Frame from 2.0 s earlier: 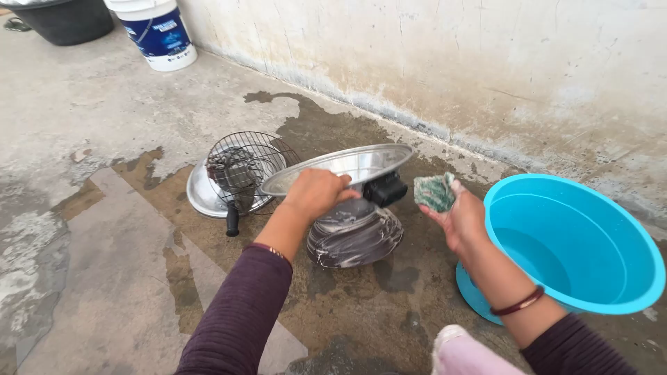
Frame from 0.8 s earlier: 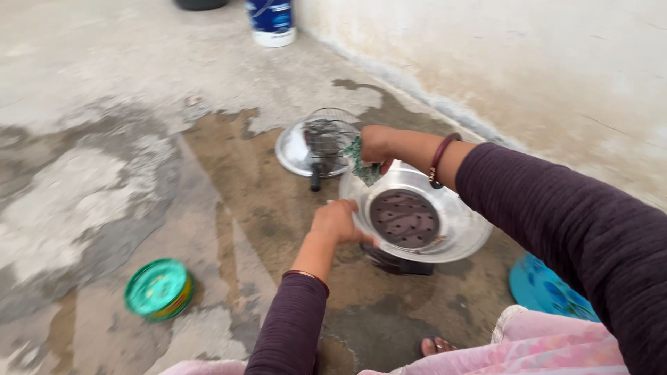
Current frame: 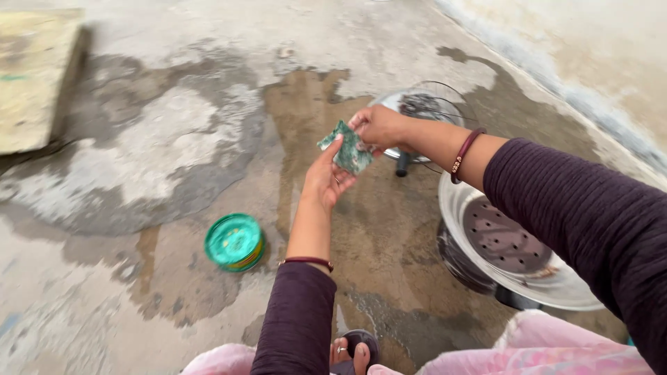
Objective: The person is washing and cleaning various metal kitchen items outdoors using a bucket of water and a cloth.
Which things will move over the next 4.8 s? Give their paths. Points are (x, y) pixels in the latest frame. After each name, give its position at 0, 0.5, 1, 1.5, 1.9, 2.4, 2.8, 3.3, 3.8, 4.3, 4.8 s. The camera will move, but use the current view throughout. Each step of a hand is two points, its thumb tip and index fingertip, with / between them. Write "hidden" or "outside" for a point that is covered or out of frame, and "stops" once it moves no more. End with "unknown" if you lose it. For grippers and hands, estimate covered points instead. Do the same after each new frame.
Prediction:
green scrub pad: (347, 148) (486, 138) outside outside outside outside outside (662, 212) (664, 208) outside outside
left hand: (335, 138)/(347, 148) (489, 119)/(492, 121) outside outside outside outside outside outside outside outside outside
right hand: (358, 140)/(350, 135) (561, 136)/(557, 134) outside outside (660, 344)/(657, 323) (663, 317)/(663, 319) (656, 339)/(651, 326) (640, 332)/(640, 333) outside outside outside

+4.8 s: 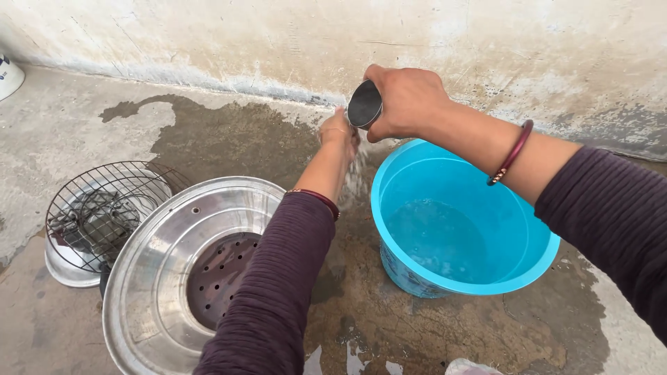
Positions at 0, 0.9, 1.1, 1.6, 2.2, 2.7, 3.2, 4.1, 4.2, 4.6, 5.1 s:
green scrub pad: (353, 135) (353, 149) (353, 148) (355, 146) (312, 149) (267, 151) outside outside outside outside hidden
steel tumbler: (368, 106) (370, 115) (371, 117) (370, 115) (373, 109) (290, 127) outside outside outside outside outside
left hand: (340, 114)/(352, 121) (348, 123)/(355, 126) (350, 123)/(354, 130) (351, 130)/(360, 136) (356, 124)/(358, 132) (270, 127)/(276, 142) (8, 310)/(23, 320) outside outside outside outside
right hand: (374, 139)/(375, 89) (385, 140)/(377, 97) (387, 143)/(379, 97) (386, 142)/(378, 96) (384, 135)/(381, 92) (296, 143)/(300, 84) outside outside outside outside outside

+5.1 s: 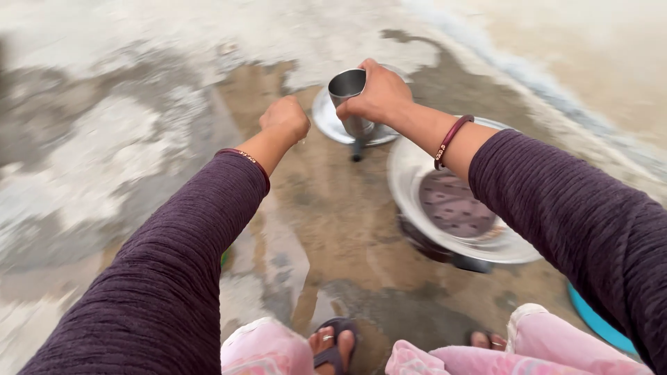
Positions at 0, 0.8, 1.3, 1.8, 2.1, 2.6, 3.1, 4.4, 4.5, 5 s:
aluminium cooker pot with dark base: (459, 203) (459, 203) (459, 203) (459, 203) (459, 203) (459, 203) (459, 203) (464, 167) (482, 180) (542, 173)
steel tumbler: (351, 100) outside (650, 283) (641, 265) (635, 254) outside outside outside outside outside
left hand: (296, 126)/(298, 126) (654, 165)/(646, 170) outside outside outside (617, 239)/(615, 194) outside/(646, 135) (507, 181)/(498, 181) (512, 143)/(502, 144) (548, 129)/(541, 123)
right hand: (344, 117)/(360, 78) outside (647, 305)/(644, 288) (600, 292)/(592, 280) (626, 273)/(639, 244) outside outside (662, 153)/outside outside (662, 140)/outside

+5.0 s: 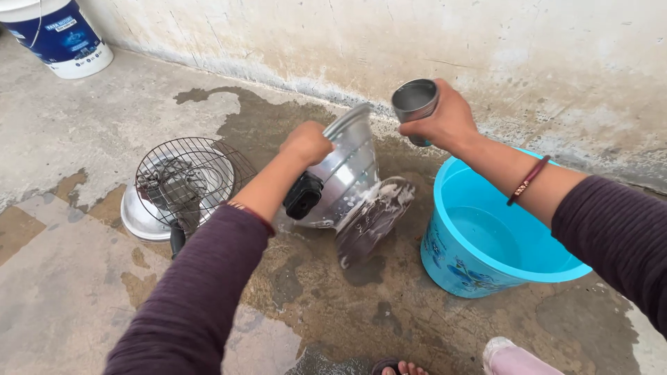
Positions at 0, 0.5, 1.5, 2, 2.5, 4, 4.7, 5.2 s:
steel tumbler: (416, 110) (379, 130) (381, 117) (380, 108) (448, 142) (448, 247) (470, 188) (415, 147)
left hand: (333, 147)/(328, 142) (351, 127)/(342, 134) (332, 119)/(318, 158) (343, 141)/(328, 151) (351, 119)/(329, 154) (381, 133)/(352, 140) (365, 142)/(337, 151) (356, 131)/(327, 150)
right hand: (402, 131)/(421, 92) (378, 157)/(390, 121) (383, 147)/(388, 107) (384, 136)/(387, 90) (442, 156)/(437, 118) (445, 260)/(443, 246) (459, 206)/(481, 168) (401, 163)/(412, 116)

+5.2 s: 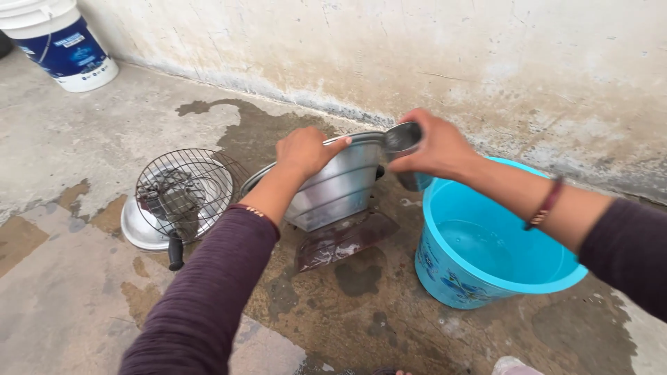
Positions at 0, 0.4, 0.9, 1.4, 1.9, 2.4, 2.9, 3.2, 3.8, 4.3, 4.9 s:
aluminium cooker pot with dark base: (331, 193) (327, 193) (323, 196) (331, 201) (325, 201) stops
steel tumbler: (407, 154) (397, 152) (394, 151) (395, 162) (378, 156) (384, 149) (355, 144) (394, 154) (373, 151) (387, 121) (410, 154)
left hand: (350, 140)/(322, 159) (340, 134)/(319, 161) (319, 141)/(315, 156) (344, 139)/(328, 156) (339, 141)/(326, 159) (335, 145)/(315, 162) (333, 169)/(319, 149) (337, 156)/(315, 158) (345, 152)/(316, 159) (339, 161)/(320, 157) (337, 173)/(311, 159)
right hand: (394, 170)/(404, 125) (383, 161)/(399, 122) (391, 176)/(394, 128) (382, 177)/(393, 138) (380, 184)/(385, 147) (387, 171)/(390, 130) (364, 168)/(365, 125) (385, 169)/(390, 127) (376, 178)/(376, 127) (369, 146)/(349, 117) (402, 164)/(410, 124)

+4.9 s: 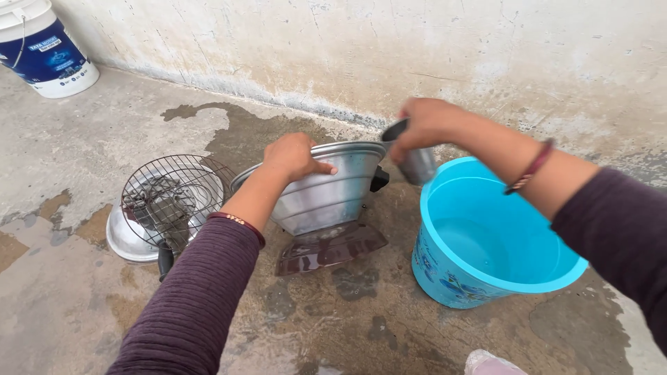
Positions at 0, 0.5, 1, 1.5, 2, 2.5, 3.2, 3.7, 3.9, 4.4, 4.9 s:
aluminium cooker pot with dark base: (321, 200) (323, 199) (324, 199) (326, 198) (318, 209) (306, 218) (316, 215) (313, 198) (316, 200) (317, 206) (309, 208)
steel tumbler: (409, 152) (457, 203) (467, 244) (456, 229) (446, 215) (451, 159) (379, 158) (387, 148) (383, 153) (369, 142) (397, 156)
left hand: (335, 173)/(308, 158) (349, 155)/(311, 165) (349, 147)/(309, 163) (343, 147)/(308, 167) (343, 168)/(311, 170) (329, 157)/(312, 144) (348, 162)/(331, 157) (316, 151)/(295, 157) (315, 160)/(298, 165) (328, 160)/(300, 171) (322, 144)/(288, 174)
right hand: (401, 163)/(407, 122) (459, 213)/(446, 182) (480, 259)/(478, 248) (442, 260)/(439, 268) (446, 233)/(450, 196) (433, 176)/(461, 132) (369, 173)/(378, 129) (375, 163)/(392, 117) (375, 169)/(384, 125) (366, 160)/(375, 117) (387, 174)/(396, 127)

